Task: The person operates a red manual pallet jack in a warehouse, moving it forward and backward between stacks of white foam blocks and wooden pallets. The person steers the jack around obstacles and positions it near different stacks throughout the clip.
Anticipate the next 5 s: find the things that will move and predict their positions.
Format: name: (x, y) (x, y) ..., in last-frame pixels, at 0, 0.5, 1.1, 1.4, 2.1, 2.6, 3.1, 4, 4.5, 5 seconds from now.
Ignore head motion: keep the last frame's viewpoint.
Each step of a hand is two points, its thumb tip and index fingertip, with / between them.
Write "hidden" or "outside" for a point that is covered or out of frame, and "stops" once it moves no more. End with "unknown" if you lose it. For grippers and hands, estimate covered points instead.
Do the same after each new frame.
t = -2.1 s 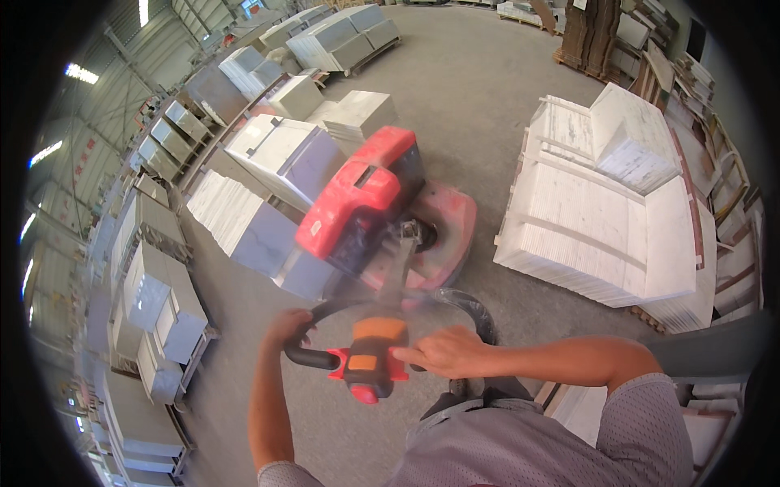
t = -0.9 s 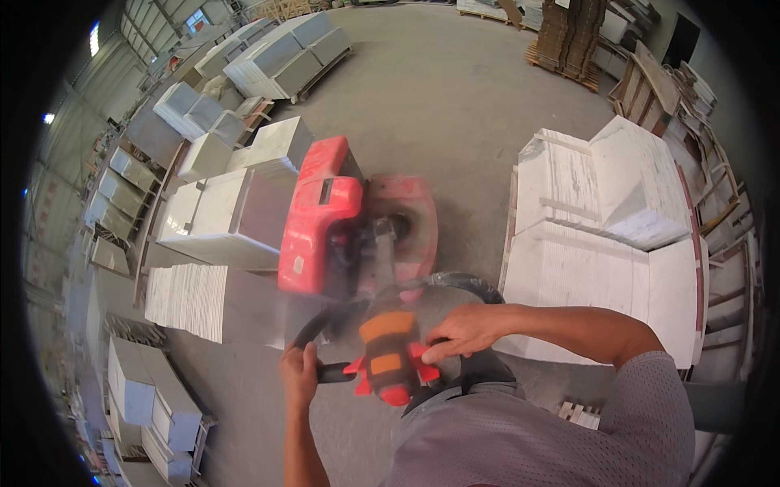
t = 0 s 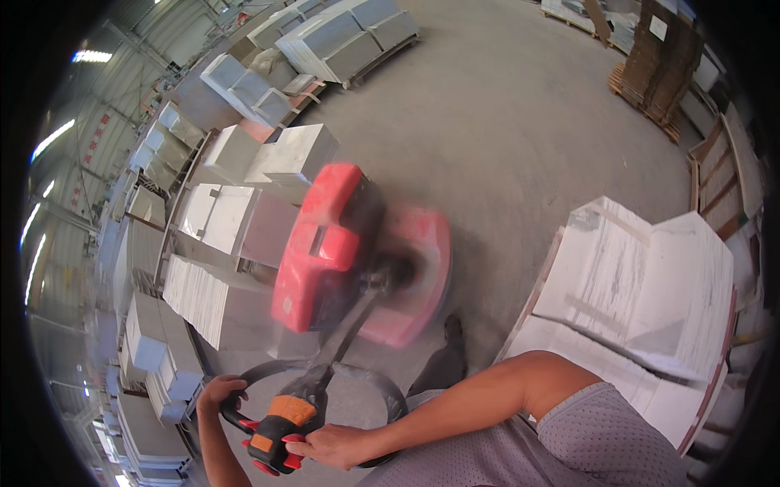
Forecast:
red pallet jack: (353, 258) (351, 267) (346, 267) (348, 256) (351, 254) (356, 249) (349, 241) (304, 242) (296, 221) (273, 248)
pallet loaded with white stone tiles: (241, 229) (241, 233) (244, 230) (243, 224) (256, 220) (255, 208) (251, 198) (228, 202) (234, 177) (218, 200)
left hand: (243, 384)/(246, 388) (255, 414)/(259, 419) (327, 471)/(331, 472) (393, 455)/(397, 456) (475, 366)/(480, 365) (498, 342)/(502, 339) (485, 283)/(496, 285) (403, 245)/(415, 253) (395, 252)/(414, 254) (364, 287)/(379, 282)
right hand: (288, 445)/(330, 460) (314, 464)/(357, 477) (426, 473)/(461, 455) (502, 384)/(511, 357) (505, 223)/(496, 208) (491, 190)/(481, 178) (456, 173)/(450, 164) (373, 167)/(373, 168) (367, 175)/(364, 173) (343, 199)/(346, 195)

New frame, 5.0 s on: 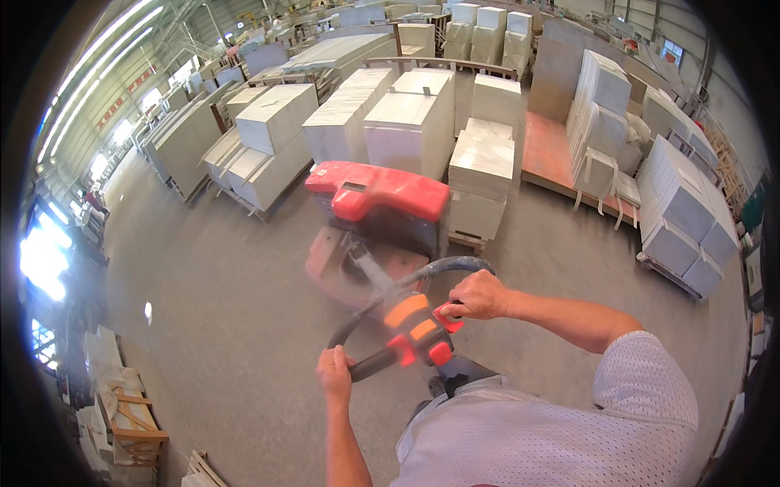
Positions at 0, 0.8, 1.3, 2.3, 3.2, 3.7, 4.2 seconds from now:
red pallet jack: (368, 229) (316, 176) (302, 169) (323, 176) (308, 163) (345, 168) (329, 165)
pallet loaded with white stone tiles: (411, 128) (353, 103) (329, 101) (352, 108) (329, 102) (372, 97) (354, 94)
left hand: (337, 348)/(348, 361) (232, 277)/(233, 275) (232, 254)/(235, 254) (198, 245)/(202, 245) (217, 202)/(221, 201) (213, 193)/(215, 202) (223, 187)/(225, 190)
right hand: (442, 313)/(463, 306) (291, 261)/(325, 266) (288, 240)/(320, 260) (218, 261)/(238, 289) (215, 228)/(228, 249) (219, 223)/(227, 247) (222, 204)/(228, 230)

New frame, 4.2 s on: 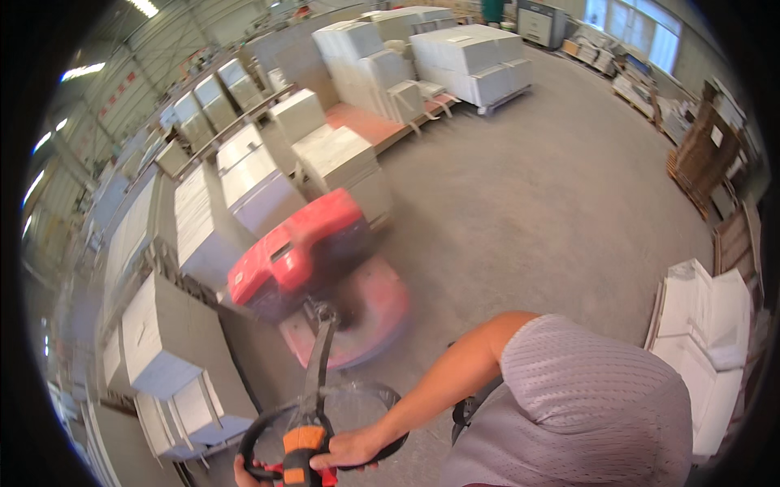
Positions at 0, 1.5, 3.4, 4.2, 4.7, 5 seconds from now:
red pallet jack: (317, 282) (266, 211) (323, 123) (298, 118) (298, 107) (286, 106)
pallet loaded with white stone tiles: (262, 185) (225, 153) (297, 82) (275, 80) (278, 72) (271, 71)
left hand: (239, 452)/(245, 453) (254, 311)/(257, 322) (263, 216)/(267, 235) (266, 195)/(270, 211) (267, 172)/(270, 187) (266, 160)/(269, 173)
right hand: (311, 461)/(351, 467) (301, 299)/(327, 301) (319, 178)/(337, 189) (312, 154)/(329, 164) (309, 131)/(325, 140) (305, 125)/(317, 133)

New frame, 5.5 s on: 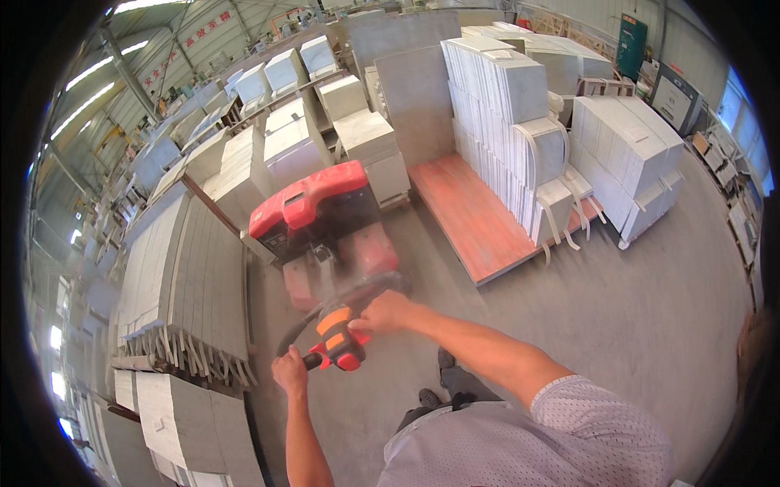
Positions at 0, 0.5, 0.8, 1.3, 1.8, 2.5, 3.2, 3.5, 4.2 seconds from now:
red pallet jack: (321, 234) (298, 192) (282, 180) (274, 168) (287, 160) (267, 181) (260, 180) (260, 179) (247, 222)
pallet loaded with white stone tiles: (299, 146) (284, 127) (270, 123) (264, 121) (295, 149) stops
left hand: (290, 347)/(294, 358) (275, 289)/(279, 303) (266, 269)/(270, 281) (257, 250)/(261, 263) (249, 244)/(255, 257) (252, 255)/(256, 268) (248, 253)/(253, 265) (246, 252)/(251, 265) (250, 267)/(255, 281)
right hand: (351, 326)/(377, 327) (328, 263)/(348, 267) (311, 244)/(328, 249) (305, 228)/(316, 226) (303, 218)/(307, 211) (312, 234)/(305, 221) (312, 237)/(301, 221) (308, 237)/(297, 222) (320, 265)/(307, 242)

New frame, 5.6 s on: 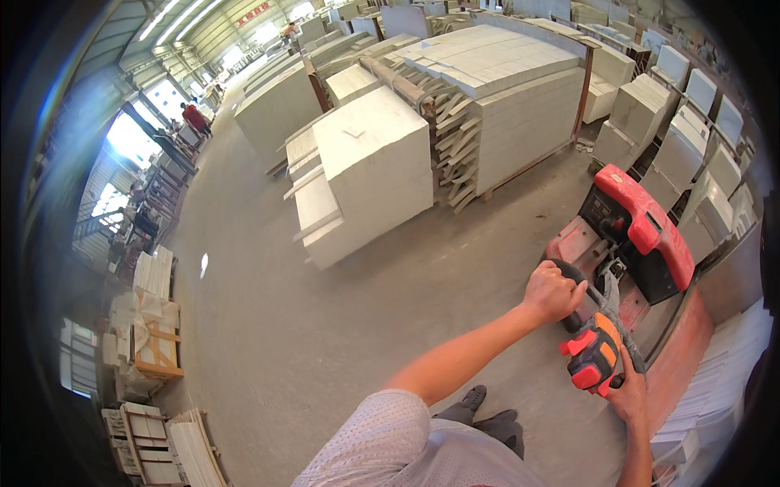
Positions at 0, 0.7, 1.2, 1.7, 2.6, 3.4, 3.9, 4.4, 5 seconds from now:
red pallet jack: (624, 247) (591, 330) (658, 374) (671, 384) (209, 120) (141, 132) (133, 142) (128, 151) (130, 149)
left hand: (583, 285)/(569, 293) (484, 384)/(464, 386) (537, 419)/(512, 412) (564, 416)/(539, 408) (180, 158)/(183, 159) (145, 141)/(148, 140) (138, 146)/(141, 144) stops
right hand: (592, 389)/(625, 345) (507, 475)/(544, 434) outside/(588, 448) (570, 485)/(599, 448) (162, 204)/(182, 185) (127, 168)/(134, 161) (124, 169)/(128, 164) stops

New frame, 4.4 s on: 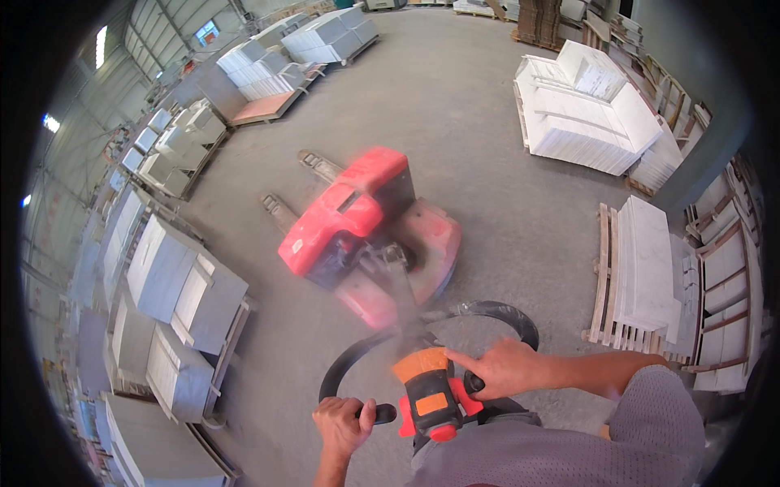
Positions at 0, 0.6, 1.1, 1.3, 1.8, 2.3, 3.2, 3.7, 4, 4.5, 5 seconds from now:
red pallet jack: (366, 237) (375, 420) outside outside outside outside outside outside outside outside (213, 478)
left hand: (370, 401)/(357, 416) outside outside outside unknown
right hand: (470, 395)/(444, 348) outside outside outside unknown

